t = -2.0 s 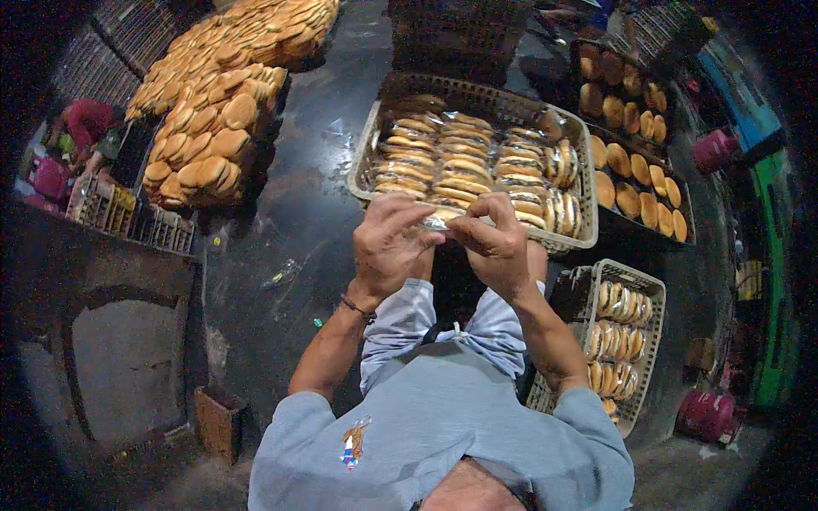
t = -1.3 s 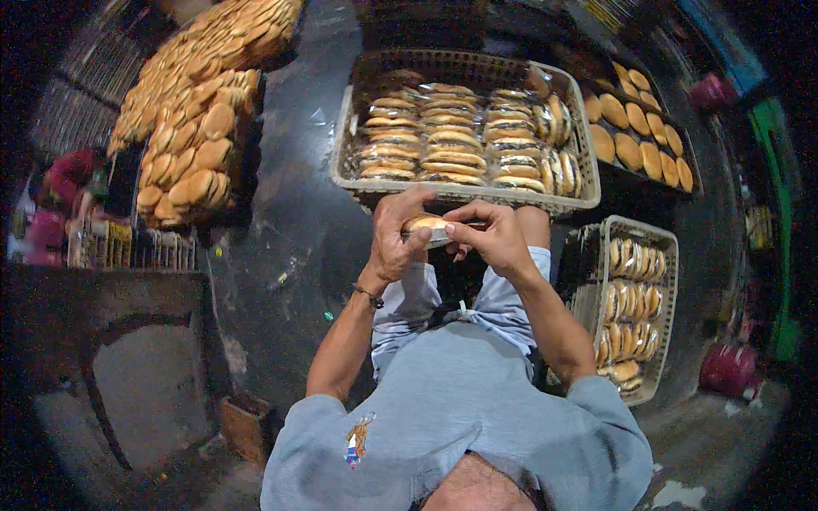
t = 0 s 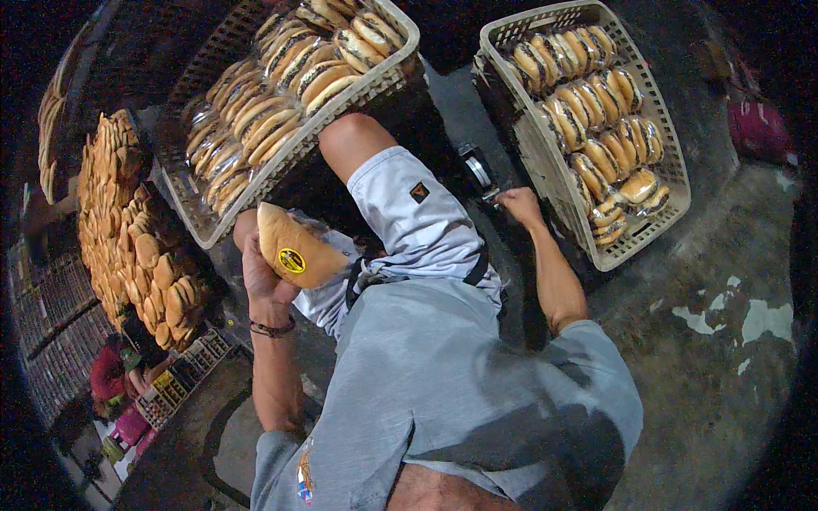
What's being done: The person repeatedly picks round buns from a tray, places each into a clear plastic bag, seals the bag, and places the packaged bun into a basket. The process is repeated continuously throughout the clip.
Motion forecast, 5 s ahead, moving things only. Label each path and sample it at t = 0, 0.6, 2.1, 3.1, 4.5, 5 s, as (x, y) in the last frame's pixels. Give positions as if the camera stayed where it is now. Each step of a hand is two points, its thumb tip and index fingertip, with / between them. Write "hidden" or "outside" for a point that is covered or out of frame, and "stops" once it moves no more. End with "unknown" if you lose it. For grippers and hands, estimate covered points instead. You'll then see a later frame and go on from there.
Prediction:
bun in clear bag with yellow sticker: (299, 249) (286, 239) (176, 258) (210, 218) hidden hidden
bun in clear bag with yellow sticker: hidden hidden hidden hidden (279, 61) (148, 155)
left hand: (258, 217)/(280, 211) (239, 229)/(255, 213) (155, 266)/(165, 231) (165, 237)/(186, 199) (247, 212)/(252, 210) (215, 217)/(182, 215)
right hand: (496, 201)/(498, 201) (504, 199)/(510, 190) (215, 269)/(174, 286) (251, 218)/(226, 185) (263, 57)/(253, 54) (154, 126)/(142, 131)

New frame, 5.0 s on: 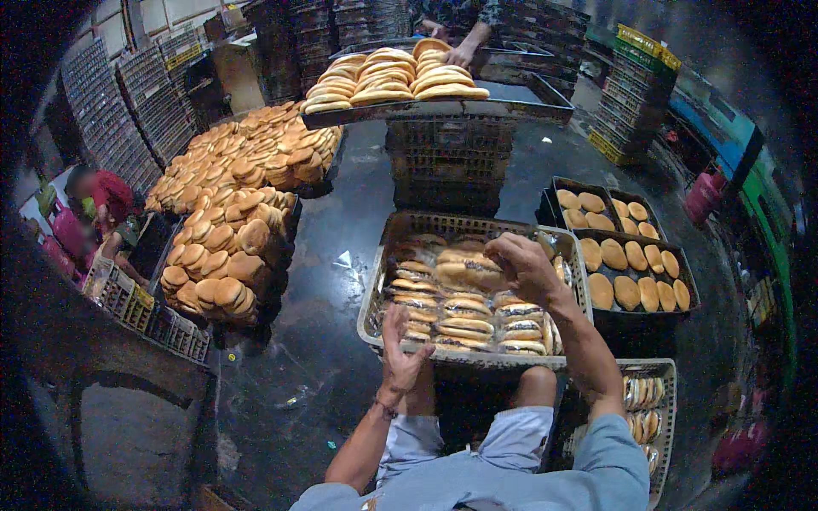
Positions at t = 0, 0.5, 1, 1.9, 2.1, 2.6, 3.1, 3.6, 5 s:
bun in clear bag with yellow sticker: (468, 270) (496, 398) (492, 423) (514, 385) (525, 397) (524, 382) (527, 390) (521, 412) (515, 437)
left hand: (435, 346)/(399, 307) (428, 363)/(424, 351) (473, 431)/(482, 380) (516, 417)/(512, 350) (519, 424)/(518, 365) (523, 401)/(509, 348) (518, 427)/(519, 363) (511, 441)/(538, 404) (529, 427)/(530, 405)
right hand: (493, 266)/(490, 259) (529, 380)/(521, 368) (506, 405)/(507, 388) (555, 388)/(538, 383) (566, 379)/(550, 374) (539, 418)/(592, 383) (523, 419)/(571, 370) (522, 431)/(557, 383) (538, 415)/(550, 394)

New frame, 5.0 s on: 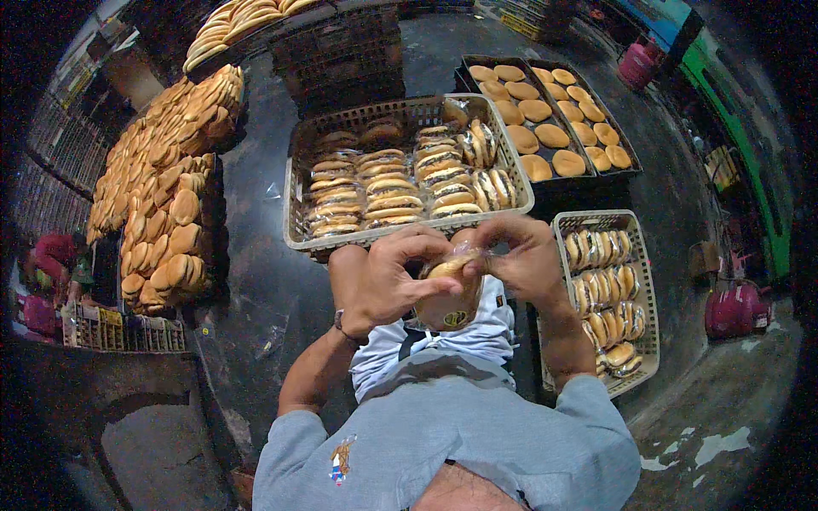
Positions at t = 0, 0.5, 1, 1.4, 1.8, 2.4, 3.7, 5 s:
bun in clear bag with yellow sticker: (449, 293) (445, 290) (449, 275) (450, 270) (424, 264) (358, 249) (378, 260) (390, 293)
left hand: (458, 276)/(453, 252) (451, 256)/(446, 252) (445, 247)/(441, 246) (440, 243)/(430, 204) (416, 238)/(414, 228) (354, 235)/(335, 216) (353, 241)/(371, 241) (361, 242)/(391, 256)
right hand: (467, 262)/(472, 234) (459, 242)/(488, 230) (451, 234)/(479, 228) (451, 245)/(458, 232) (428, 240)/(427, 230) (371, 242)/(358, 230) (384, 239)/(379, 232) (507, 350)/(508, 356)

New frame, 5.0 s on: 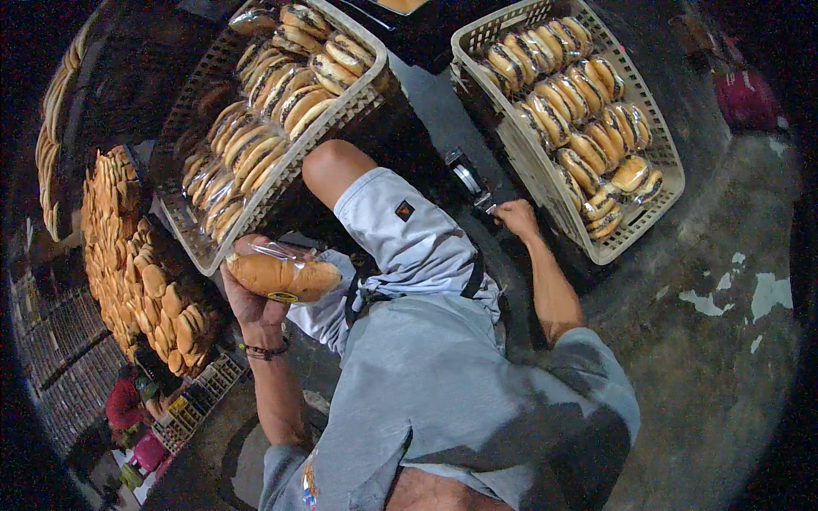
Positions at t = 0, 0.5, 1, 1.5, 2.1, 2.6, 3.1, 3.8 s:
bun in clear bag with yellow sticker: (284, 275) (280, 274) (224, 243) (172, 300) (185, 289) (181, 285) (212, 227) (207, 120)
left hand: (224, 255)/(258, 241) (216, 261)/(246, 240) (196, 238)/(204, 207) (147, 312)/(139, 253) (167, 299)/(133, 265) (158, 301)/(169, 260) (177, 225)/(196, 195) (214, 219)/(229, 210)
right hand: (491, 212)/(496, 216) (500, 211)/(504, 208) (392, 281)/(287, 190) (209, 363)/(167, 277) (236, 275)/(170, 267) (222, 276)/(158, 274) (271, 255)/(214, 263) (235, 112)/(209, 100)

